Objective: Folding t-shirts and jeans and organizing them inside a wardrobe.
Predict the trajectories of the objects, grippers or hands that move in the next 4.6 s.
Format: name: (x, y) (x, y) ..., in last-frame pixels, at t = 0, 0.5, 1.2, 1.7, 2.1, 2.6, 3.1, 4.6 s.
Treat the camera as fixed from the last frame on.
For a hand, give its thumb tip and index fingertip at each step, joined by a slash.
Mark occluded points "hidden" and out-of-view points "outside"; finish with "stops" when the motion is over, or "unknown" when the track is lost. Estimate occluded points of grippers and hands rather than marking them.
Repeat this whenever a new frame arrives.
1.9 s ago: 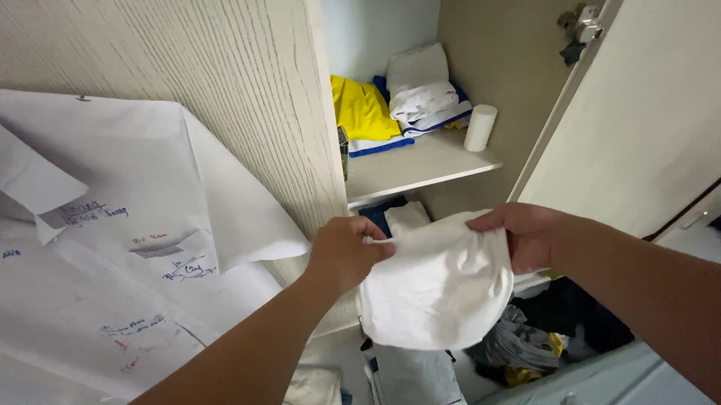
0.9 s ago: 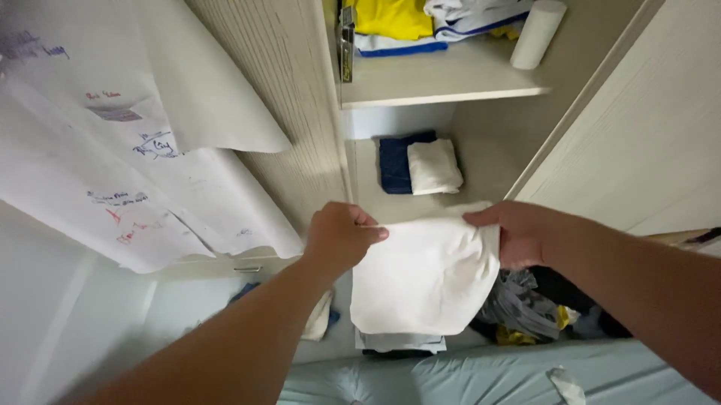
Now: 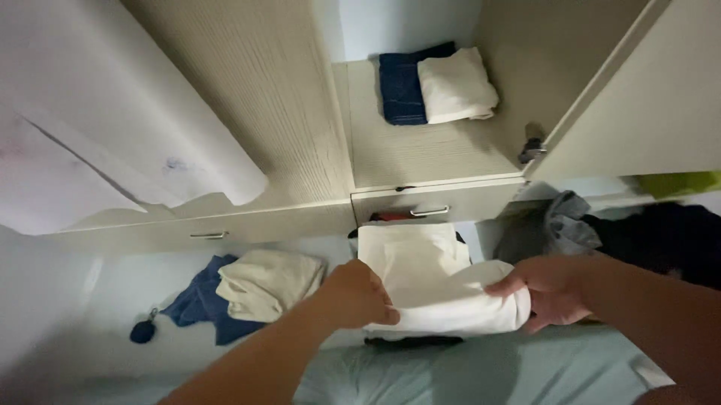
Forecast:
folded plain white t-shirt: (430, 281) (416, 281) (401, 264) (401, 250) stops
cream "STAY TRUE" t-shirt: (456, 85) (456, 85) (456, 85) (456, 85) (456, 85) (456, 85) (430, 111) (440, 105)
left hand: (391, 315)/(379, 307) (402, 299)/(407, 250) (382, 306)/(400, 269) (390, 221)/(394, 190) (385, 207)/(398, 175) (374, 211)/(401, 181) (374, 208)/(404, 179) (384, 88)/(437, 108)
right hand: (488, 282)/(483, 290) (443, 251)/(442, 252) (450, 321)/(433, 262) (481, 217)/(469, 215) (472, 152)/(468, 157) (459, 122)/(467, 120) (470, 125)/(462, 130) (437, 132)/(432, 112)

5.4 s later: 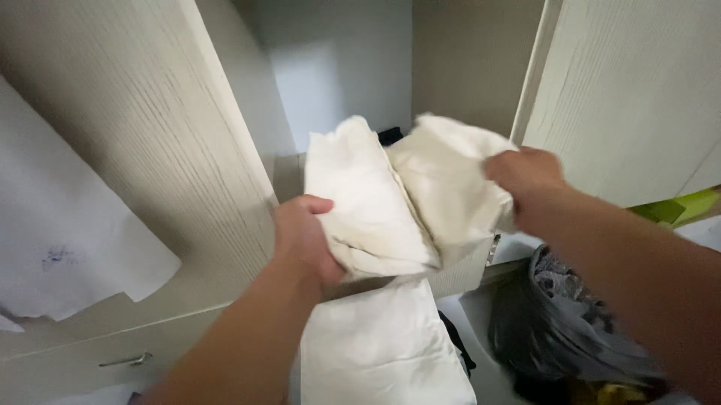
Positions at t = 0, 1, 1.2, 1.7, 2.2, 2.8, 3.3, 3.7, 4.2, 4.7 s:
cream "STAY TRUE" t-shirt: (403, 197) (445, 98) (480, 77) (465, 131) (447, 171) (491, 228) (492, 191) (470, 169) (450, 172) (411, 214)
left hand: (330, 199)/(353, 199) (356, 113)/(387, 117) (437, 49)/(407, 34) (409, 41)/(441, 69) (360, 18)/(393, 32) (410, 37)/(428, 50) (494, 86)/(435, 37) (268, 29)/(279, 34) (249, 15)/(257, 28) (374, 11)/(363, 24)
right hand: (481, 171)/(484, 172) (506, 25)/(456, 50) outside (436, 93)/(444, 56) (517, 176)/(514, 187) (459, 57)/(436, 84) outside/(498, 20) outside (697, 120)/(712, 113) (582, 193)/(574, 185)

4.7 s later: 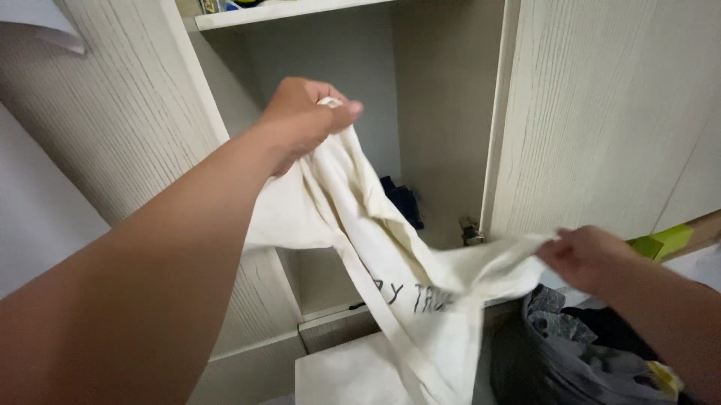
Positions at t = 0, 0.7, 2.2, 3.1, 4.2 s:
cream "STAY TRUE" t-shirt: (400, 270) (393, 273) (446, 241) (444, 213) (437, 232)
left hand: (356, 113)/(349, 121) (336, 160)/(324, 164) (323, 111)/(308, 120) (323, 77)/(301, 89) (326, 114)/(307, 126)
right hand: (562, 238)/(556, 230) (430, 201)/(416, 213) (565, 119)/(573, 131) (591, 84)/(609, 83) (567, 121)/(582, 119)

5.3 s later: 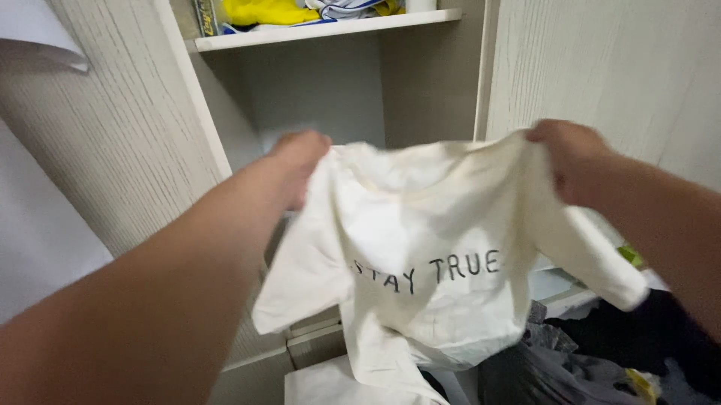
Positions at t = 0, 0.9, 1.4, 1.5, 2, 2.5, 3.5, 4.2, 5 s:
cream "STAY TRUE" t-shirt: (428, 264) (552, 235) (692, 388) stops
dark blue jeans: hidden (353, 265) (353, 265) (353, 265) (353, 265) (353, 265) (366, 243) (542, 272) (542, 301)
left hand: (341, 141)/(336, 151) (388, 238)/(391, 242) (353, 325)/(350, 330) (346, 341)/(344, 343) (333, 331)/(320, 326) (326, 303)/(319, 313) (287, 282)/(302, 265) (501, 156)/(493, 143) (516, 125)/(517, 166)
right hand: (526, 132)/(524, 144) (599, 93)/(586, 96) (442, 321)/(440, 317) (426, 326)/(420, 311) (389, 363)/(374, 330) (398, 392)/(380, 354) (401, 226)/(411, 212) (531, 24)/(527, 29) (524, 133)/(520, 108)

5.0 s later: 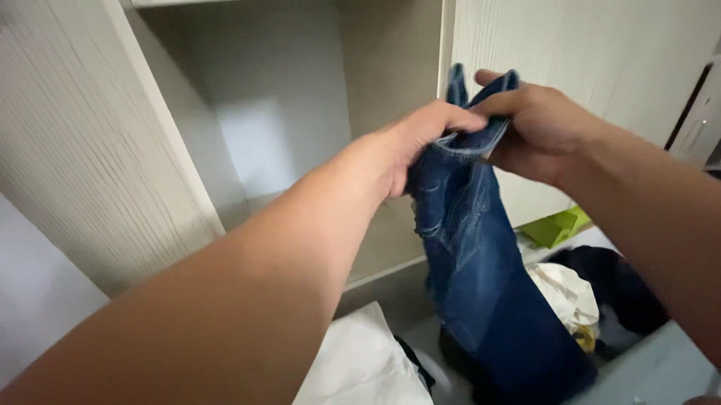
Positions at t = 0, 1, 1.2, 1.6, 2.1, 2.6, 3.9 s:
dark blue jeans: (490, 253) (546, 203) (565, 157) (516, 151) (432, 142) (404, 162) (416, 164)
left hand: (473, 92)/(475, 131) (414, 202)/(403, 186) (363, 219)/(355, 209) (323, 4)/(324, 20) outside outside outside
right hand: (481, 99)/(479, 73) (597, 21)/(603, 21) outside outside outside (560, 15)/(582, 26) (592, 33)/(592, 36)

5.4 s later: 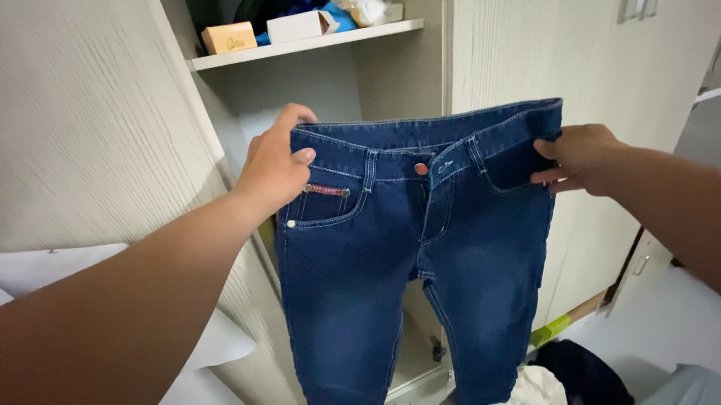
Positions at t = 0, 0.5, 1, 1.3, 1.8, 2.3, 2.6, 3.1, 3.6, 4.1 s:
dark blue jeans: (419, 256) (426, 259) (420, 260) (412, 262) (410, 265) (410, 262) (436, 258) (565, 263) (687, 285) (703, 319)
left hand: (313, 152)/(310, 122) (315, 165)/(313, 147) (301, 162)/(295, 148) (293, 167)/(288, 153) (291, 169)/(286, 158) (296, 155)/(291, 147) (348, 114)/(344, 103) (508, 86)/(507, 75) (632, 68)/(636, 62) outside
right hand: (538, 142)/(546, 151) (545, 140)/(550, 144) (539, 146)/(544, 156) (532, 149)/(537, 155) (530, 154)/(533, 158) (538, 153)/(546, 162) (585, 159)/(610, 177) outside outside outside

